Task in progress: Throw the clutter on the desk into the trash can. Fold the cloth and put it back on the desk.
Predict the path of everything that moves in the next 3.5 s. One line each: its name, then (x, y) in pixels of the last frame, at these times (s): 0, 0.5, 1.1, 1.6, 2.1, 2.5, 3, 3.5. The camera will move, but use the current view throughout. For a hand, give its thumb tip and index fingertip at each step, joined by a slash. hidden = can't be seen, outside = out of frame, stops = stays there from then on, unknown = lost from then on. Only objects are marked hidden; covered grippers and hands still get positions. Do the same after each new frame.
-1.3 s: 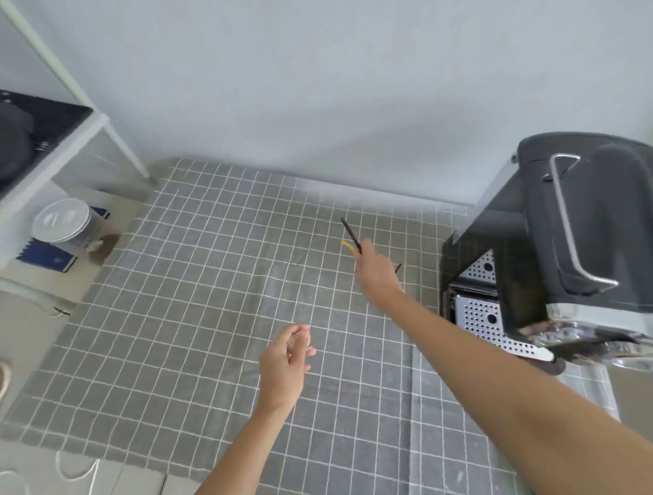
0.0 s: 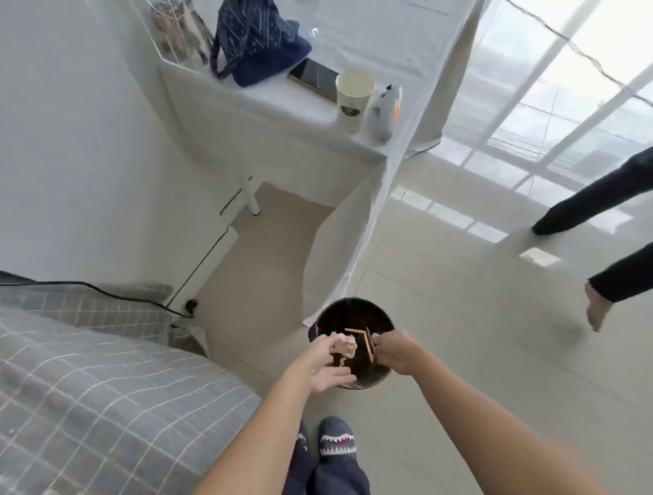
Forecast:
crumpled paper scrap: (346, 346) (333, 365) (317, 389) stops
left hand: (339, 339)/(337, 340) (293, 354)/(291, 347) outside outside unknown
right hand: (400, 311)/(385, 342) (349, 339)/(346, 331) outside outside unknown

